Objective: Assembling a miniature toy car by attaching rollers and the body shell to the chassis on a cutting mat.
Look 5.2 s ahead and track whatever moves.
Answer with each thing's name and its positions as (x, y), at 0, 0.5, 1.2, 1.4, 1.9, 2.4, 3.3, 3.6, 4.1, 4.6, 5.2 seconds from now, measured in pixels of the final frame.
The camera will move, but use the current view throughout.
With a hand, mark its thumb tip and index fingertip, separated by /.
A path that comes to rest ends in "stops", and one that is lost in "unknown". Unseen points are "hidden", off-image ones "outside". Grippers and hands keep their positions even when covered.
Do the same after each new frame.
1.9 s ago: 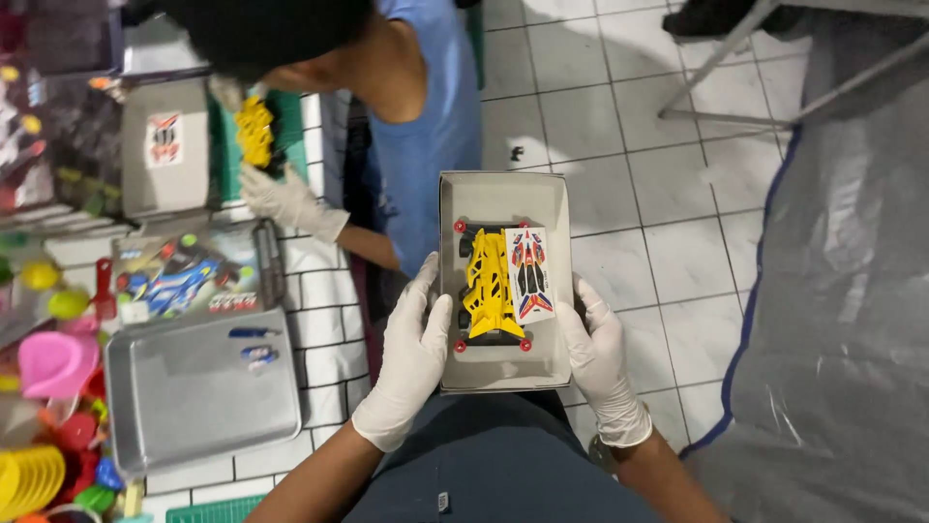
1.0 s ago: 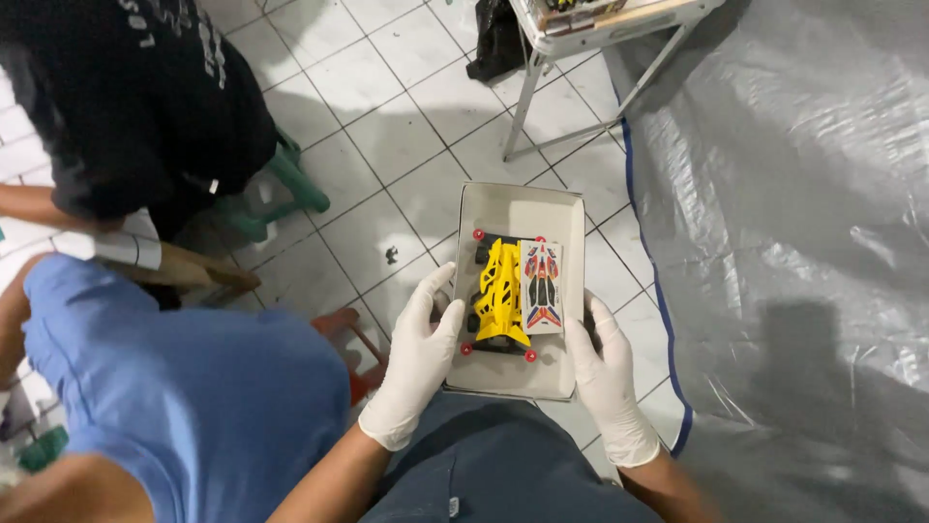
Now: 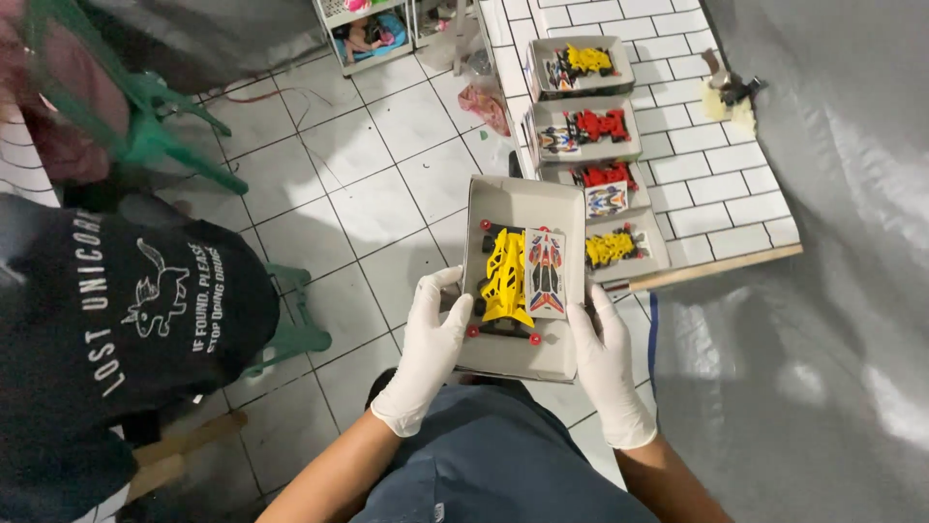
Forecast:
open gray cardboard box with yellow toy car and sticker sheet: (524, 279) (491, 116) outside outside outside (563, 9) (565, 15) (564, 15) (564, 15) (564, 15) hidden
left hand: (468, 299)/(462, 273) (433, 88)/(434, 76) outside outside outside outside outside outside outside (357, 1)/(359, 6) (284, 253)/(263, 247)
right hand: (566, 300)/(580, 272) (520, 103)/(539, 101) outside outside outside outside outside outside outside outside/(416, 0) (310, 184)/(296, 197)

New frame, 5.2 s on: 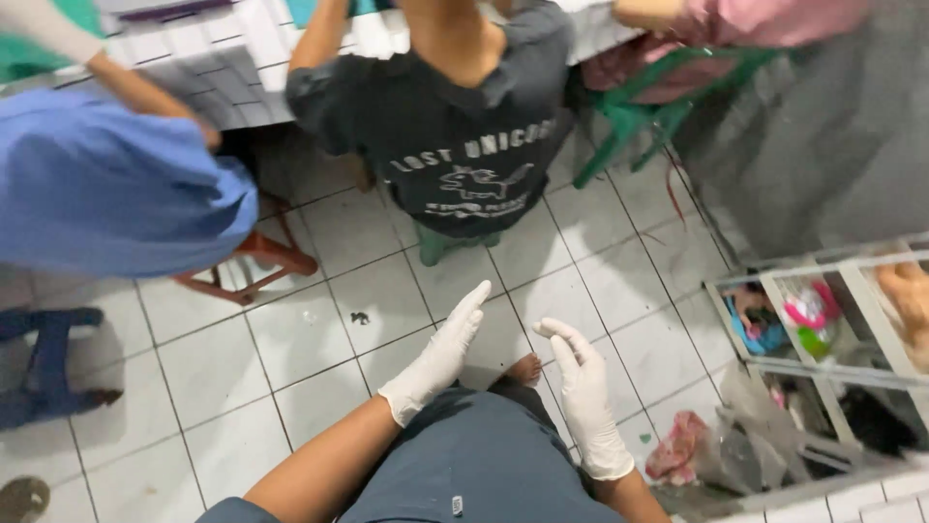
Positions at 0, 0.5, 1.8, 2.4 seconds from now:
left hand: (479, 314)/(489, 284) (185, 386)/(204, 346) outside outside
right hand: (557, 337)/(543, 319) (273, 355)/(268, 352) outside outside

